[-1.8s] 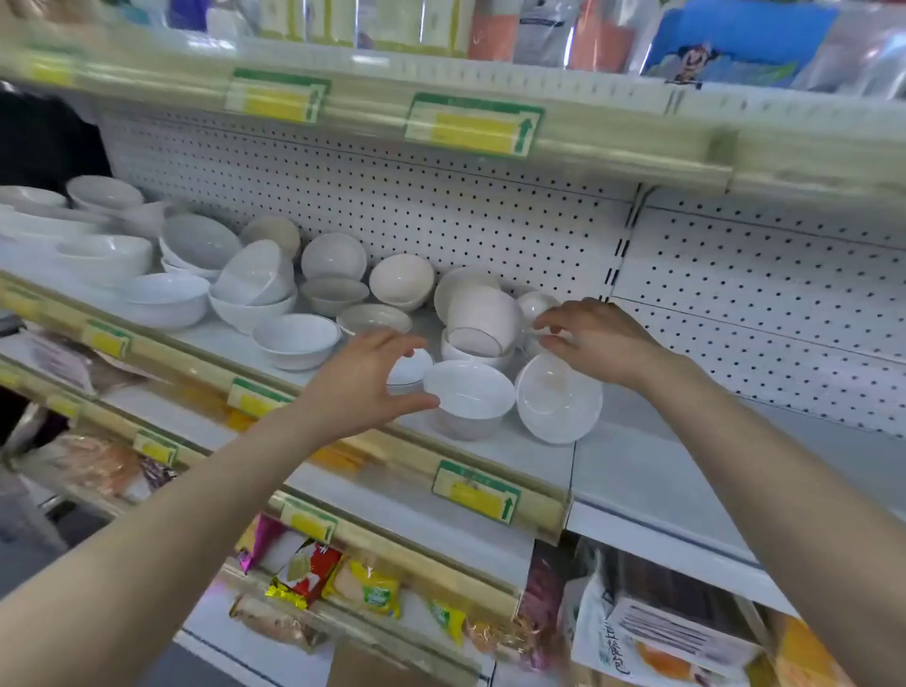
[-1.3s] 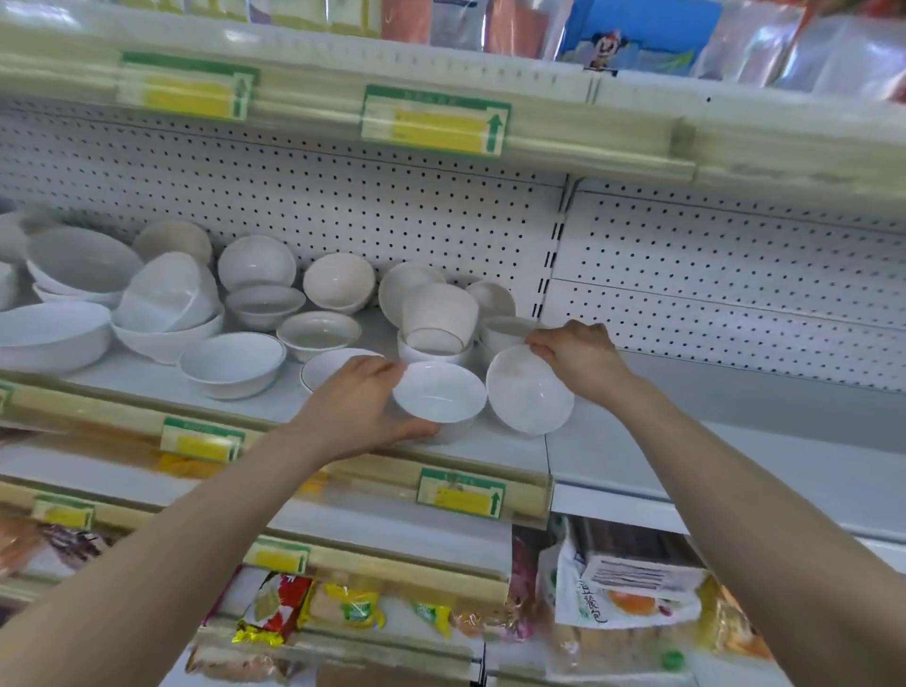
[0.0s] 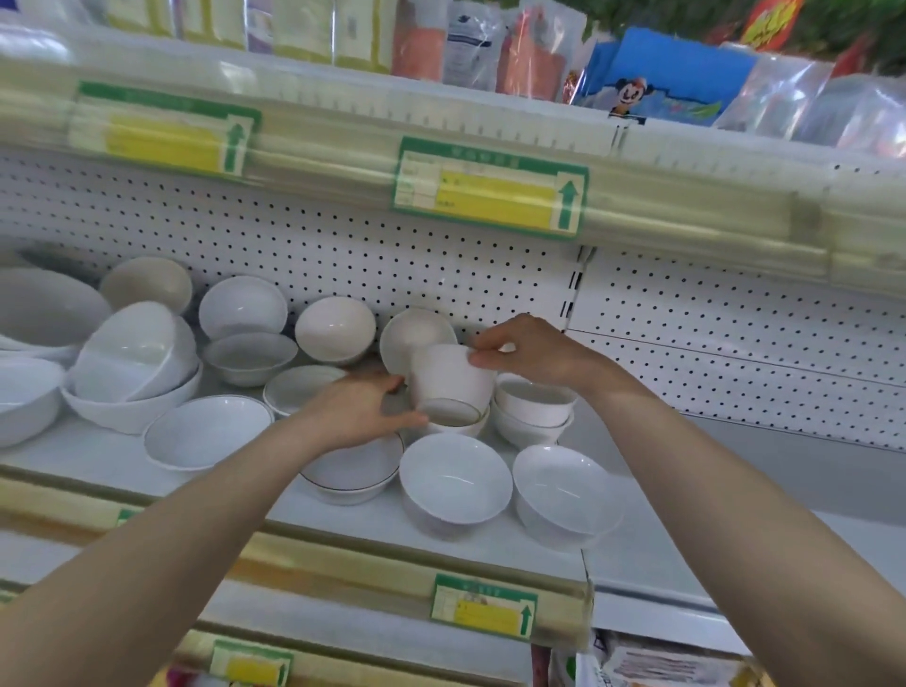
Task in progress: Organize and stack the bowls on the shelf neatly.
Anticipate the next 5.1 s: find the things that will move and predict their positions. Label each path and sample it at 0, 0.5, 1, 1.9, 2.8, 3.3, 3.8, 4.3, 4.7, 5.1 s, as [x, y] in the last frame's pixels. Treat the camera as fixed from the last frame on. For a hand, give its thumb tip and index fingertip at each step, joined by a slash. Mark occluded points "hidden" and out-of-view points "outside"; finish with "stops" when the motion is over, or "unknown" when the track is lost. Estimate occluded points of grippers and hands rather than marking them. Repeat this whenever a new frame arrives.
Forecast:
small deep white bowl: [497, 351] [497, 351] [497, 351] [497, 351] [491, 354] [502, 359] [488, 368] hidden hidden hidden
left hand: [430, 420]/[403, 397] [403, 417]/[380, 410] [393, 408]/[404, 380] [507, 401]/[487, 356] [508, 410]/[441, 361] [478, 418]/[422, 384] [439, 408]/[390, 376] [157, 428]/[110, 378] [18, 417]/outside [64, 381]/[62, 362]
right hand: [469, 361]/[473, 367] [446, 398]/[448, 389] [479, 366]/[479, 370] [579, 390]/[566, 394] [517, 334]/[515, 343] [538, 364]/[543, 365] [481, 316]/[468, 316] [278, 297]/[274, 292] [165, 273]/[174, 284] [169, 304]/[181, 322]

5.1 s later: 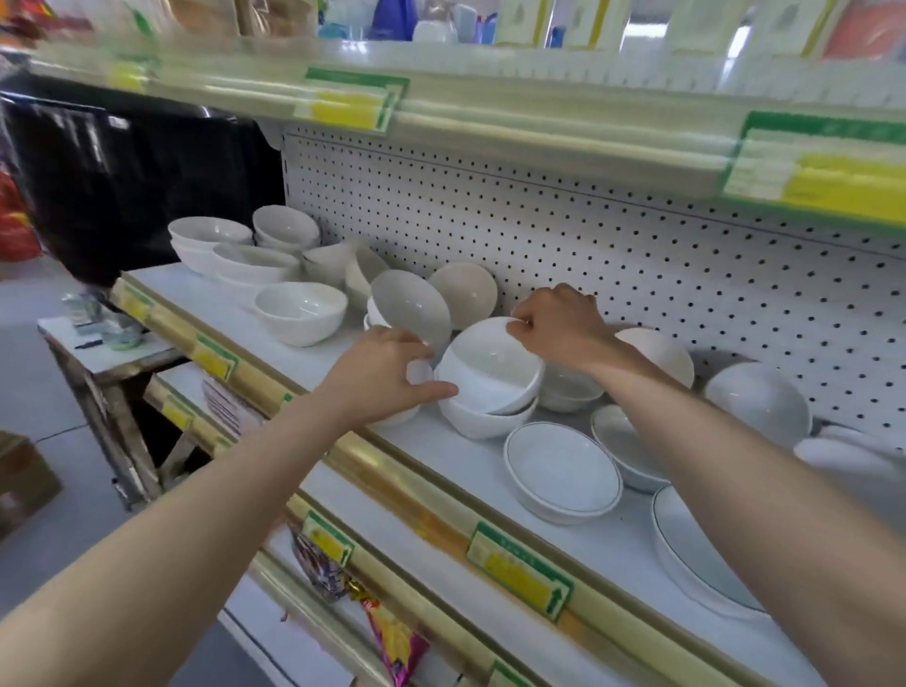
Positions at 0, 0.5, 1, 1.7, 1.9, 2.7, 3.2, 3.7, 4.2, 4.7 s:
large white bowl: [490, 365] [492, 373] [461, 360] stops
medium white bowl: [409, 310] [409, 310] [409, 310] [403, 307] [402, 309] [359, 286] [359, 286] hidden hidden hidden
off-white bowl: [365, 276] [365, 276] [365, 276] [365, 276] [365, 276] [365, 276] [349, 272] [353, 275] [344, 268] [344, 268]
left hand: [458, 387]/[430, 359] [443, 388]/[422, 386] [373, 343]/[383, 311] [360, 328]/[365, 316] [363, 327]/[367, 319] [324, 289]/[338, 273] [287, 256]/[300, 244] [276, 258]/[300, 256] [282, 233]/[291, 248] [282, 242]/[290, 262]
right hand: [519, 321]/[534, 342] [535, 354]/[528, 346] [531, 323]/[537, 345] [441, 297]/[449, 306] [440, 294]/[453, 304] [422, 264]/[416, 271] [355, 274]/[353, 269] [363, 286]/[362, 284] [358, 226]/[366, 239] [371, 253]/[362, 254]

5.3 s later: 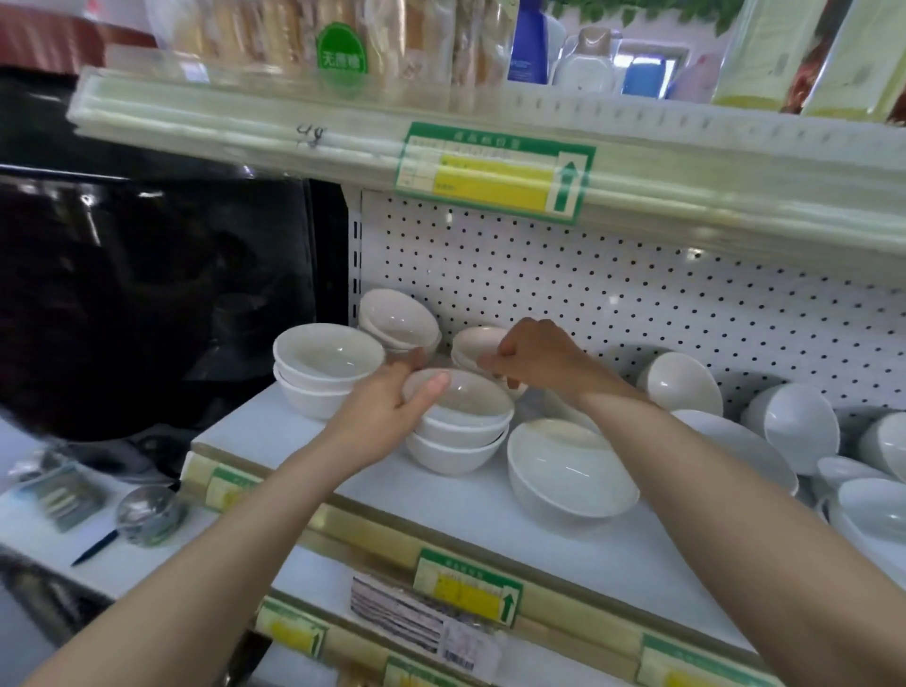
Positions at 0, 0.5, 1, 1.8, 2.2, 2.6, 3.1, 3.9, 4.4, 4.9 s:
left hand: [449, 378]/[434, 368] [466, 470]/[430, 382] [397, 423]/[366, 369] [324, 418]/[292, 363] [315, 371]/[284, 322] [353, 324]/[346, 315] [352, 332]/[352, 321] [410, 332]/[408, 314] [593, 373]/[587, 345] [655, 407]/[638, 383]
right hand: [484, 362]/[503, 381] [494, 382]/[518, 383] [457, 343]/[476, 361] [387, 360]/[390, 362] [379, 331]/[387, 348] [442, 316]/[445, 324] [441, 305]/[438, 304] [507, 308]/[503, 308] [724, 347]/[710, 337] [722, 375]/[719, 370]

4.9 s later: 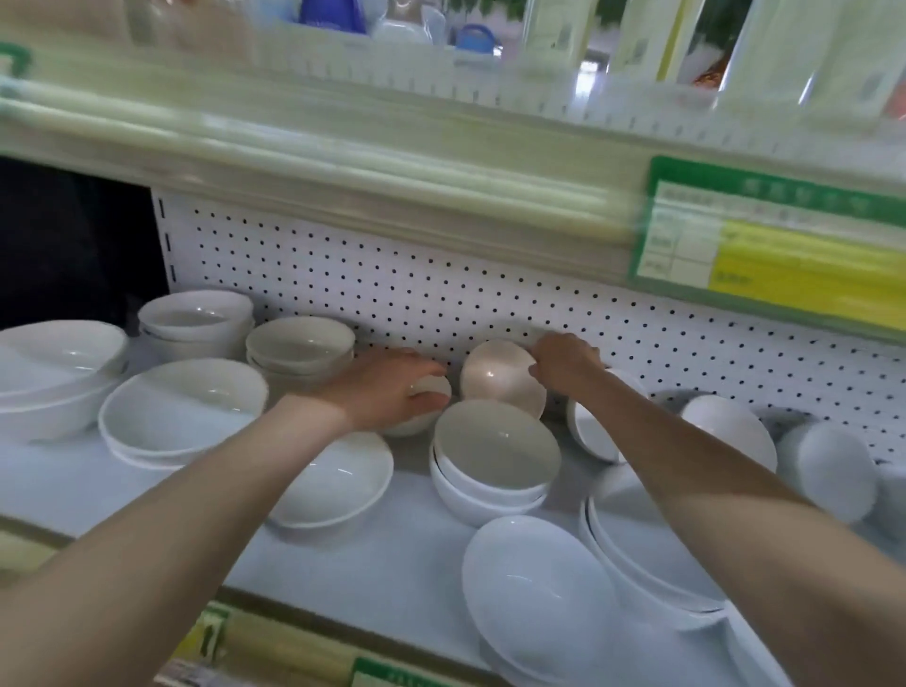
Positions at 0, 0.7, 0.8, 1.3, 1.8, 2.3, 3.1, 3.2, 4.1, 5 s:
beige bowl: [503, 377] [509, 394] stops
small cream bowl: [729, 431] [729, 431] [729, 431] [729, 431] [729, 431] [729, 431] [729, 431] [729, 431] [742, 456] [839, 485]
left hand: [443, 398]/[441, 374] [434, 417]/[442, 391] [431, 426]/[447, 409] [485, 402]/[501, 381] [609, 432]/[574, 424] [579, 437]/[556, 404] [615, 446]/[601, 421] [642, 450]/[626, 425] [747, 461]/[690, 461] [799, 497]/[782, 467]
right hand: [544, 363]/[546, 358] [559, 385]/[555, 378] [556, 389]/[555, 381] [650, 379]/[613, 366] [672, 375]/[647, 361] [655, 384]/[637, 380] [699, 422]/[687, 428] [719, 429]/[692, 416] [777, 429]/[760, 426] outside/[887, 428]

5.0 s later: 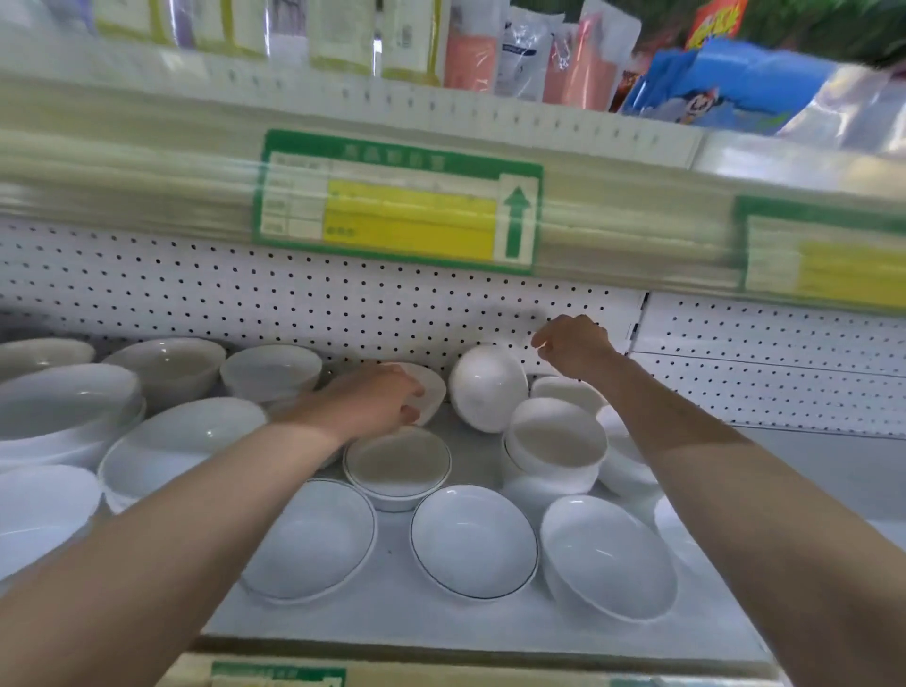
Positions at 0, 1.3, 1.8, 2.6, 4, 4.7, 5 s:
white flared bowl: [677, 535] [677, 535] [677, 535] [677, 535] [585, 518] [600, 529] [636, 542]
white flared bowl: [606, 559] [606, 559] [606, 559] [606, 559] [609, 591] [611, 592] [646, 607]
left hand: [416, 409]/[423, 388] [446, 409]/[463, 394] [474, 423]/[484, 416] [535, 440]/[542, 410] [624, 647]/[529, 537] [619, 634]/[541, 531] [657, 648]/[572, 545]
right hand: [545, 345]/[533, 344] [601, 364]/[596, 360] [615, 385]/[613, 383] [709, 451]/[727, 466] [665, 506]/[652, 516] [649, 517]/[684, 550] [699, 533]/[740, 562]

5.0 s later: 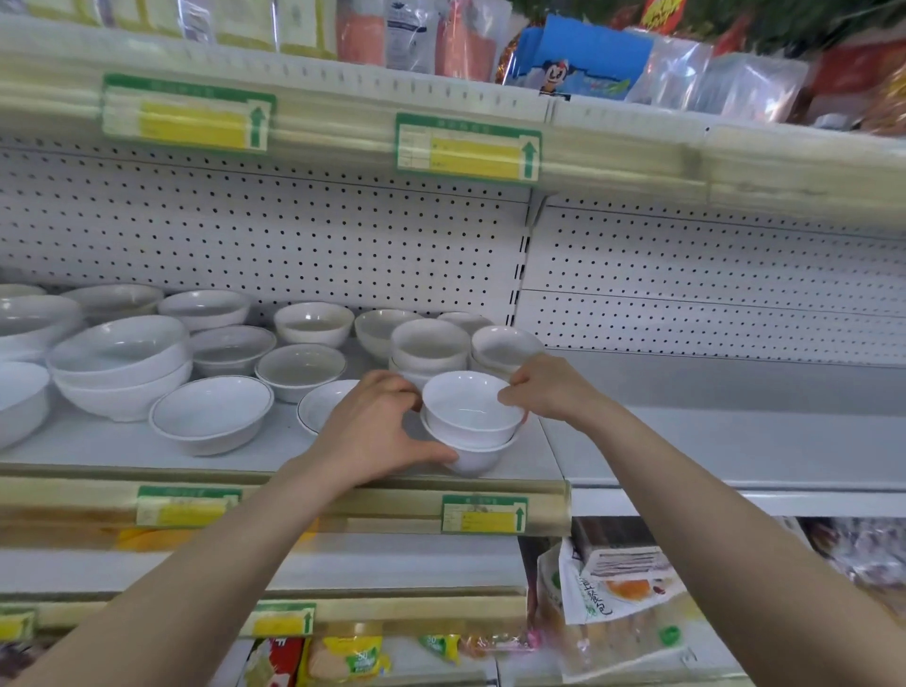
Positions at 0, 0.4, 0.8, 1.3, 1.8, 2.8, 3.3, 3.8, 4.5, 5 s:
white flared bowl: [471, 408] [534, 324] [527, 306] [516, 322] [507, 325] [510, 357] stops
white flared bowl: [471, 449] [527, 368] [523, 342] [513, 354] [506, 358] [507, 396] stops
small white bowl: [505, 348] [505, 348] [505, 348] [505, 348] [511, 369] [506, 413] stops
small white bowl: [503, 384] [503, 384] [503, 384] [503, 384] [505, 388] [504, 434] stops
small deep white bowl: [464, 323] [464, 323] [464, 323] [464, 323] [464, 323] [464, 323] [464, 323] [468, 327] [468, 277] [407, 270]
left hand: [455, 457]/[424, 412] [526, 368]/[483, 338] [532, 339]/[480, 326] [519, 354]/[473, 323] [515, 398]/[486, 374] [499, 419]/[480, 422] [419, 333]/[422, 332] [409, 332]/[398, 322] [364, 315]/[362, 314] [321, 318]/[322, 316]
right hand: [514, 397]/[528, 406] [572, 315]/[589, 316] [553, 302]/[568, 295] [537, 316]/[555, 310] [518, 300]/[523, 325] [535, 350]/[540, 363] [530, 298]/[533, 319] [500, 333]/[497, 340] [503, 272]/[500, 279] [448, 267]/[445, 275]

